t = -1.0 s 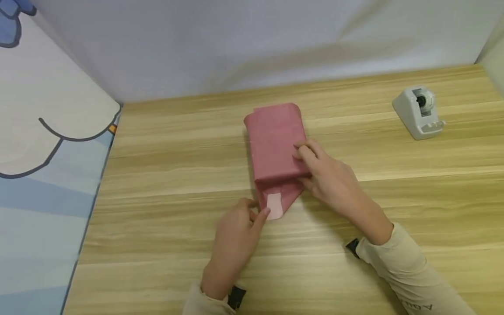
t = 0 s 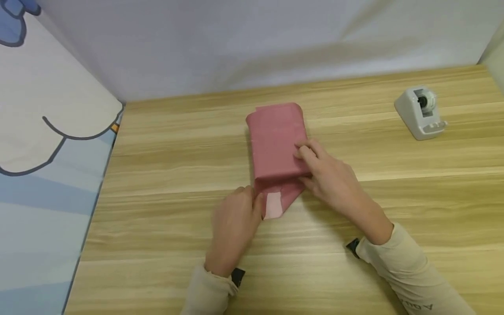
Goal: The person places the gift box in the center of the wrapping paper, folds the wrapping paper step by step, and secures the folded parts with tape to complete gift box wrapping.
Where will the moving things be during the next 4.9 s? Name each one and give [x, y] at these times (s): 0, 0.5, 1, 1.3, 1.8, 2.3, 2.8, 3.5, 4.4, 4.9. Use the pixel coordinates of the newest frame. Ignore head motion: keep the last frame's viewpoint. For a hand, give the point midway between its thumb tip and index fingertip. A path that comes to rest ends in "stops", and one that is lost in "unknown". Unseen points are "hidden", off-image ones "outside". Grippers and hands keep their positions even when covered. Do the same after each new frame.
left hand: [257, 200] [253, 183] [267, 175] [279, 173] [281, 175] [275, 185] [275, 186] [282, 174] [288, 166] [286, 166]
right hand: [292, 165] [292, 166] [292, 165] [291, 166] [291, 167] [290, 166] [290, 166] [289, 167] [288, 191] [286, 195]

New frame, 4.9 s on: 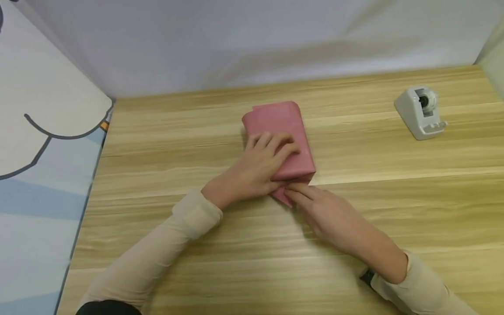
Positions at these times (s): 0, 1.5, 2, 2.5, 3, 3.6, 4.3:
right hand: [288, 196] [264, 206] [261, 203] [262, 206] [262, 205] [273, 204] [287, 197]

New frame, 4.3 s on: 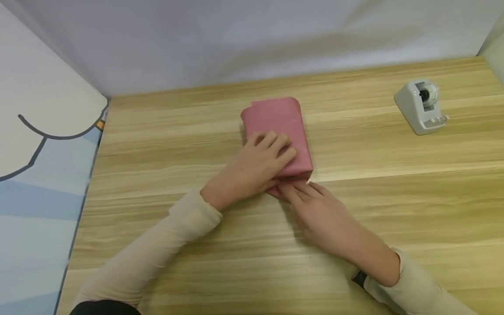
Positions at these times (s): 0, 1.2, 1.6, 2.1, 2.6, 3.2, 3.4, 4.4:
right hand: [284, 196] [299, 192] [301, 195] [302, 206] [305, 206] [301, 208] [296, 209] [278, 207]

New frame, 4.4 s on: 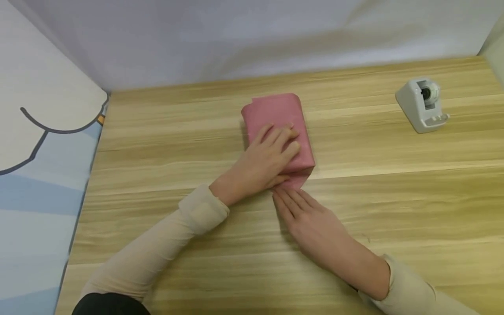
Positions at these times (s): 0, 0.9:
right hand: [279, 203] [292, 209]

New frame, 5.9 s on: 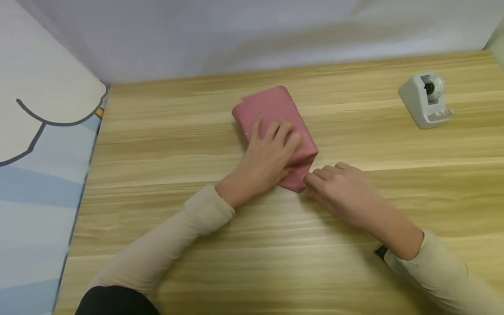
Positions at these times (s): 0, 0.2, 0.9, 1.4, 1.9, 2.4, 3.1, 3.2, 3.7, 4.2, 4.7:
right hand: [302, 190] [299, 190] [297, 180] [297, 177] [292, 170] [288, 164] [291, 156] [292, 156] [296, 163] [292, 187] [291, 185]

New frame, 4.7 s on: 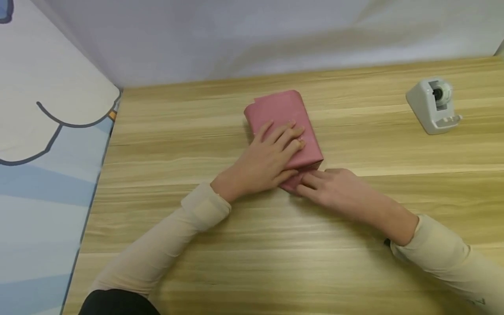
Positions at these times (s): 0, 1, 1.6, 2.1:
right hand: [296, 188] [299, 157] [300, 149] unknown

